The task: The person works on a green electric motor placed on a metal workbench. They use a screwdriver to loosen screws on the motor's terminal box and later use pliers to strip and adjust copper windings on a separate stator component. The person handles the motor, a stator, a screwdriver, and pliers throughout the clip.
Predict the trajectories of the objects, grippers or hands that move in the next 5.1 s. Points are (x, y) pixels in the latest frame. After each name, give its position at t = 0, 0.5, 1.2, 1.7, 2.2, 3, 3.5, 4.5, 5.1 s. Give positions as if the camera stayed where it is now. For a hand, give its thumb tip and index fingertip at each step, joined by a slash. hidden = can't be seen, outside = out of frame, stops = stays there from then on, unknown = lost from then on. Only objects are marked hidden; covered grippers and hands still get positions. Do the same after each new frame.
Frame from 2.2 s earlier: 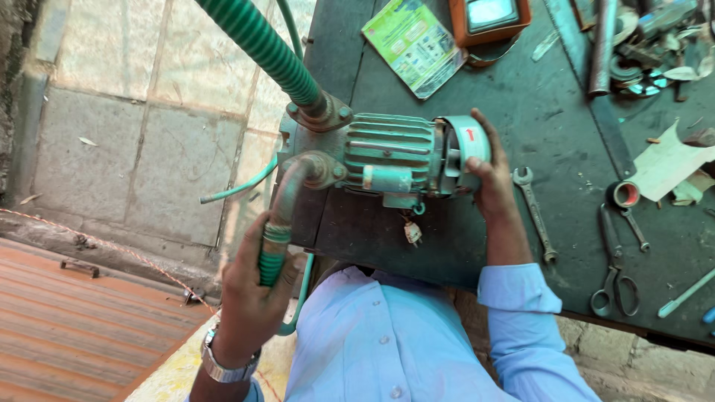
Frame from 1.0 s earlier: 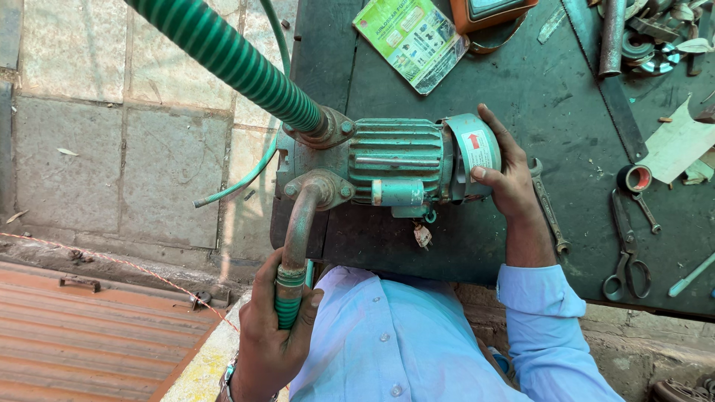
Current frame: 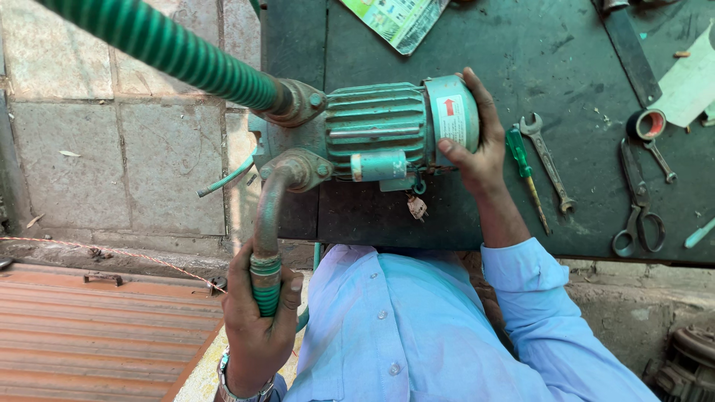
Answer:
green electric pump motor with hoses: (360, 131) (363, 128) (375, 132) (372, 140) (384, 159) (375, 164) (386, 163) (370, 160) (386, 146)
pale green fan cover with red arrow label: (451, 118) (452, 118) (452, 123) (448, 129) (460, 134) (453, 139) (462, 139) (449, 135) (449, 135)
left hand: (295, 278)/(259, 238) (292, 273)/(254, 236) (295, 267)/(265, 235) (434, 260)/(419, 215) (442, 172)/(484, 76) (432, 169)/(476, 83) (435, 170)/(479, 84) (431, 166)/(442, 80) (387, 142)/(361, 141)
right hand: (444, 145)/(471, 74) (434, 153)/(461, 87) (439, 148)/(466, 97) (464, 138)/(471, 89) (481, 140)/(501, 89) (437, 183)/(484, 112) (571, 104)/(601, 59) (505, 92)/(506, 48) (483, 99)/(483, 50)

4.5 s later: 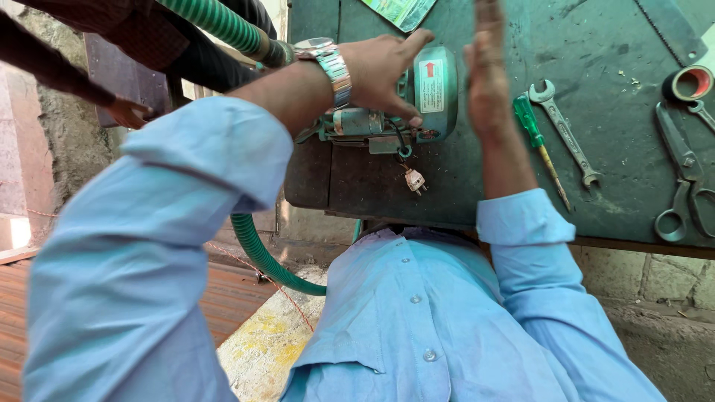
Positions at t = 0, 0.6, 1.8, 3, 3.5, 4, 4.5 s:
green electric pump motor with hoses: (355, 114) (366, 97) (360, 103) (324, 108) (355, 112) (374, 116) (363, 101)
pale green fan cover with red arrow label: (435, 92) (435, 92) (430, 92) (427, 84) (427, 88) (458, 99) (442, 96)
left hand: (414, 120)/(422, 35) (365, 90)/(344, 93) (345, 94)/(324, 91) (237, 174)/(199, 141) (284, 225)/(256, 208) (314, 252)/(306, 254) (307, 252)/(300, 258)
right hand: (491, 46)/(493, 6) (462, 50)/(463, 5) (462, 50)/(453, 19) (412, 12)/(387, 6) (461, 92)/(485, 44) (414, 133)/(398, 70) (347, 98)/(345, 68)

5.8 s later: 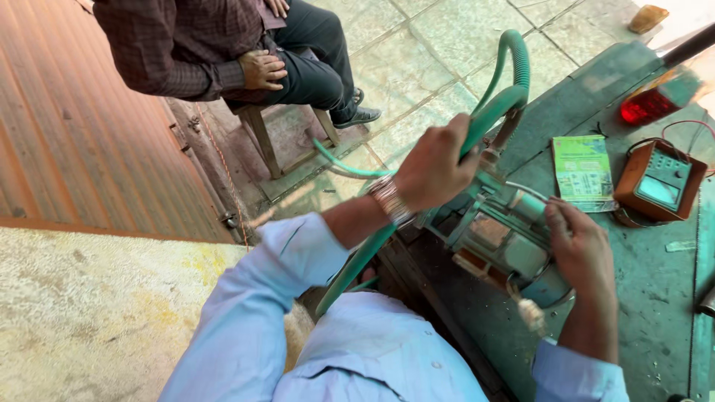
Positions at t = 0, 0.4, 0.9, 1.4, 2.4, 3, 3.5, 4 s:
green electric pump motor with hoses: (497, 229) (498, 226) (489, 205) (486, 197) (486, 197) (500, 206) (495, 207) (493, 209)
pale green fan cover with red arrow label: (550, 284) (557, 260) (543, 236) (506, 222) (506, 222) (517, 229) (515, 233) (518, 239)
left hand: (476, 154)/(466, 140) (502, 139)/(496, 112) (405, 191)/(398, 151) (444, 222)/(454, 188) (544, 245)/(587, 218) (525, 238)/(555, 223) (514, 246)/(550, 224) (516, 249)/(549, 231)
right hand: (546, 209)/(548, 197) (561, 204)/(558, 199) (570, 304)/(565, 293) (497, 308)/(501, 302) (490, 273)/(491, 266) (480, 269)/(484, 264) (489, 262)/(496, 261) (499, 264)/(503, 268)

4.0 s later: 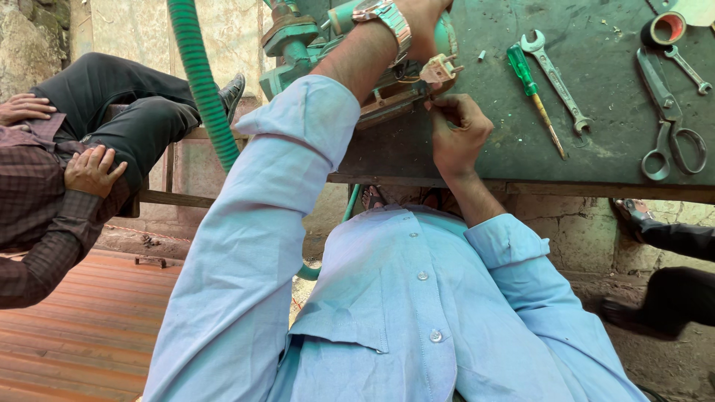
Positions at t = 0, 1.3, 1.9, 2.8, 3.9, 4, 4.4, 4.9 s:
green electric pump motor with hoses: (369, 73) (353, 55) (350, 62) (364, 62) (377, 55) (379, 54) (376, 56) (375, 59)
pale green fan cover with red arrow label: (444, 45) (459, 29) (455, 33) (454, 44) (452, 40) (453, 41) (452, 37) (465, 41)
left hand: (437, 67)/(445, 13) (430, 47)/outside (430, 58)/(444, 5) (430, 58)/(445, 12) (441, 48)/(454, 5) (439, 46)/(453, 5) (439, 45)/(453, 5) (443, 53)/(454, 11)
right hand: (431, 103)/(436, 103) (430, 92)/(438, 92) (429, 103)/(436, 95) (435, 105)/(439, 98) (442, 94)/(443, 102) (444, 93)/(447, 104) (443, 98)/(452, 97) (451, 92)/(438, 104)

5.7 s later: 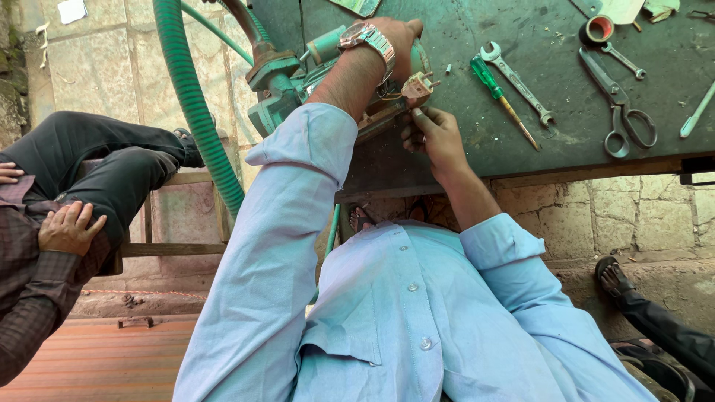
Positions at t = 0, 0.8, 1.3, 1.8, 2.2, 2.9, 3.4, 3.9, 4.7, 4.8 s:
green electric pump motor with hoses: (344, 87) (340, 91) (331, 82) (331, 90) (339, 90) (337, 92) (335, 92) stops
pale green fan cover with red arrow label: (418, 60) (413, 65) (414, 59) (411, 66) (413, 73) (413, 79) (412, 76) (406, 79) (410, 71) (410, 72)
green-handled screwdriver: (503, 103) (503, 103) (493, 91) (557, 147) (486, 179) (435, 179) (436, 177) (438, 175) (436, 175) (430, 175)
left hand: (401, 78)/(409, 38) (395, 75)/(407, 40) (402, 71)/(412, 35) (396, 80)/(410, 40) (391, 84)/(411, 46) (395, 93)/(411, 51) stops
right hand: (414, 109)/(407, 117) (424, 106)/(413, 117) (471, 71)/(478, 47) (574, 147)/(587, 134) (497, 191)/(496, 165) (446, 188)/(443, 168) (443, 186)/(445, 165) (447, 187)/(454, 173) (449, 186)/(451, 174) (451, 184)/(445, 176)

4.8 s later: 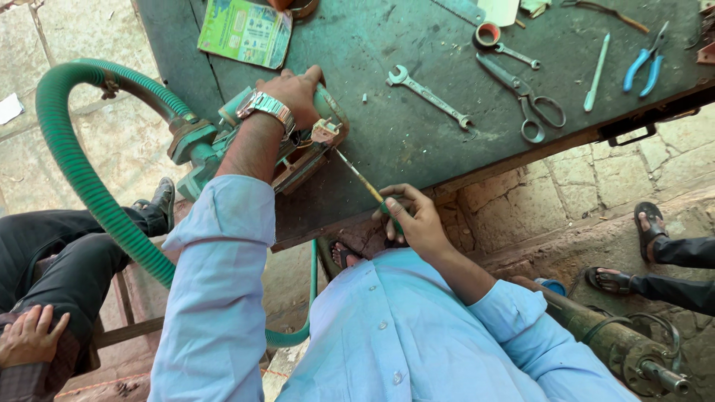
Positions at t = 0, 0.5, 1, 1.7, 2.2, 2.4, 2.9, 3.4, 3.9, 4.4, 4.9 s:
left hand: (318, 124)/(314, 85) (320, 128)/(315, 87) (325, 129)/(315, 87) (317, 120)/(315, 85) (319, 121)/(312, 83) (319, 116)/(314, 82) (319, 117)/(317, 82) (308, 113)/(316, 83) stops
right hand: (386, 201)/(381, 193) (383, 204)/(388, 193) (382, 206)/(397, 183) (388, 204)/(395, 186) (381, 200)/(391, 182) (383, 200)/(388, 187) (381, 206)/(387, 193) (392, 193)/(386, 189) (390, 196)/(395, 185) (384, 199)/(390, 184) (391, 189)/(381, 186)

